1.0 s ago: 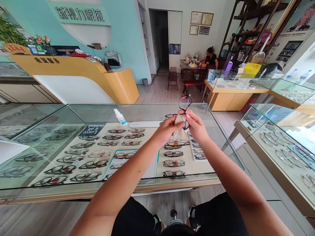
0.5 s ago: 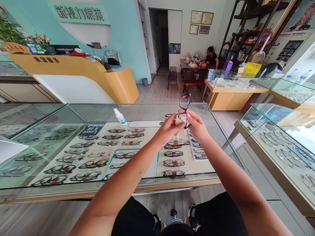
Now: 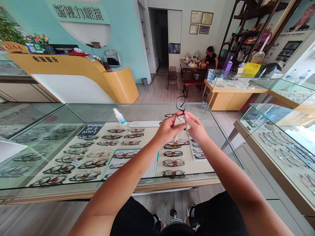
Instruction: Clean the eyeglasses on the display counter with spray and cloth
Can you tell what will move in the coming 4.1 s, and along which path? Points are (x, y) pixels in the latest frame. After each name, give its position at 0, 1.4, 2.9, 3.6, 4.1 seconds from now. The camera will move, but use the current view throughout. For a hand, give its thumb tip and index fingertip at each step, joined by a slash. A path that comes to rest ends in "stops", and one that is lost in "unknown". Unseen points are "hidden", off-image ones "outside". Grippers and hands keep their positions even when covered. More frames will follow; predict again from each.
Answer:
beige cleaning cloth: (179, 124) (184, 125) (179, 127) (184, 128) (184, 127)
left hand: (189, 127)/(185, 117) (187, 122)/(184, 124) (184, 121)/(184, 119) (185, 126)/(189, 119) (186, 123)/(186, 116)

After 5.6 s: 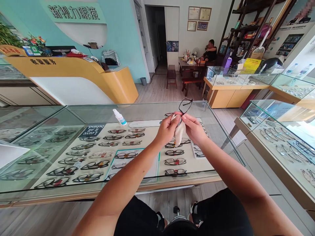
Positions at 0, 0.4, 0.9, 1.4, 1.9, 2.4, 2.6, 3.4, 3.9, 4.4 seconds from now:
black-framed eyeglasses with blue-tinted reflections: (182, 113) (184, 112) (188, 110) (187, 111) (176, 116) (173, 110) (174, 101) (164, 73) stops
beige cleaning cloth: (179, 130) (175, 126) (151, 121) (138, 121) stops
left hand: (180, 115)/(182, 117) (177, 112)/(176, 121) (148, 107)/(146, 111) (151, 110)/(149, 108) (179, 121)/(176, 106) (169, 112)/(162, 103) (169, 101)/(159, 90) (156, 82)/(142, 62) stops
right hand: (182, 116)/(177, 118) (184, 113)/(180, 114) (191, 109)/(186, 113) (189, 113)/(188, 120) (184, 121)/(183, 127) (180, 119)/(183, 108) (183, 107)/(185, 95) (182, 82)/(184, 63) (184, 82)/(184, 59) (183, 81)/(183, 57)

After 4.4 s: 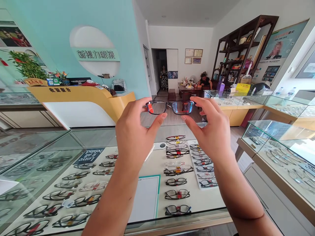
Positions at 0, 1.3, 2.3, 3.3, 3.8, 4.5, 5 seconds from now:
right hand: (186, 115)/(185, 96) (184, 116)/(184, 101) (183, 115)/(183, 99) (184, 114)/(184, 98) (184, 115)/(183, 98) (185, 115)/(183, 97) (185, 113)/(189, 89)

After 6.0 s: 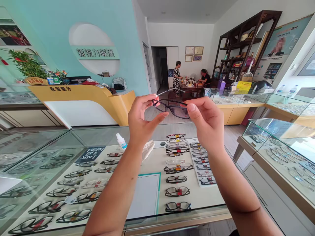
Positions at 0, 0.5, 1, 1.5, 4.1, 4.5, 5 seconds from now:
black-framed eyeglasses with blue-tinted reflections: (171, 107) (177, 112) (175, 120) (175, 111) hidden (175, 137) (175, 137)
dark-framed eyeglasses with red tag: (177, 146) (177, 146) (177, 146) (177, 146) (180, 143) (176, 116) (173, 114)
left hand: (171, 117)/(157, 97) (174, 118)/(166, 103) (175, 123)/(168, 104) (177, 115)/(175, 118) (179, 141)/(178, 141) (177, 118)/(172, 120) (177, 115)/(167, 119)
right hand: (188, 104)/(185, 108) (182, 115)/(180, 113) (174, 122)/(176, 124) (178, 117)/(173, 116) (173, 124)/(188, 133) (183, 114)/(188, 120) (171, 120)/(179, 126)

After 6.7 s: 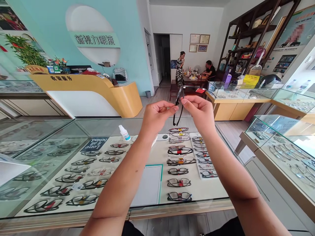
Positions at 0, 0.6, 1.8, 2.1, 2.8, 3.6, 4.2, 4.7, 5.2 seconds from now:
dark-framed eyeglasses with red tag: (178, 105) (170, 98) (176, 101) (179, 105) (193, 128) (189, 130) (178, 139) (179, 139) (183, 133)
small white spray bottle: (125, 134) (125, 134) (125, 134) (125, 134) (123, 130) (156, 136) (165, 144) (165, 143) (171, 145)
left hand: (182, 106)/(175, 109) (171, 97)/(165, 102) (177, 103)/(173, 105) (180, 107)/(175, 106) (129, 124)/(115, 121) (150, 121)/(159, 135) (167, 131)/(169, 145) (167, 131)/(169, 144) (173, 137)/(172, 147)
right hand: (180, 98)/(181, 102) (188, 96)/(188, 101) (172, 112)/(170, 105) (175, 113)/(172, 111) (189, 131)/(185, 130) (187, 133)/(182, 133) (177, 142)/(174, 146) (179, 140)/(175, 144) (184, 135)/(179, 139)

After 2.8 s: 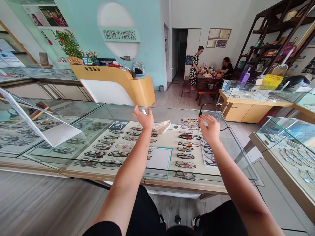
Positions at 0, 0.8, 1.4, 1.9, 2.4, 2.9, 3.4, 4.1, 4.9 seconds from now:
dark-framed eyeglasses with red tag: (203, 117) (200, 117) (189, 124) (190, 123) (194, 119) (196, 119) (196, 119) (196, 120) (194, 121)
small white spray bottle: (145, 113) (173, 118) (179, 124) (180, 124) (184, 126) (161, 120) (148, 117) stops
left hand: (149, 110)/(138, 106) (169, 106)/(174, 120) (181, 116)/(181, 129) (181, 116)/(181, 129) (186, 122)/(183, 131) unknown
right hand: (199, 118)/(196, 119) (198, 119)/(193, 120) (189, 125)/(185, 130) (191, 124)/(186, 128) (195, 120)/(190, 124) (197, 119)/(192, 124) (198, 119)/(191, 124) (197, 119)/(191, 124) (193, 122)/(189, 126)

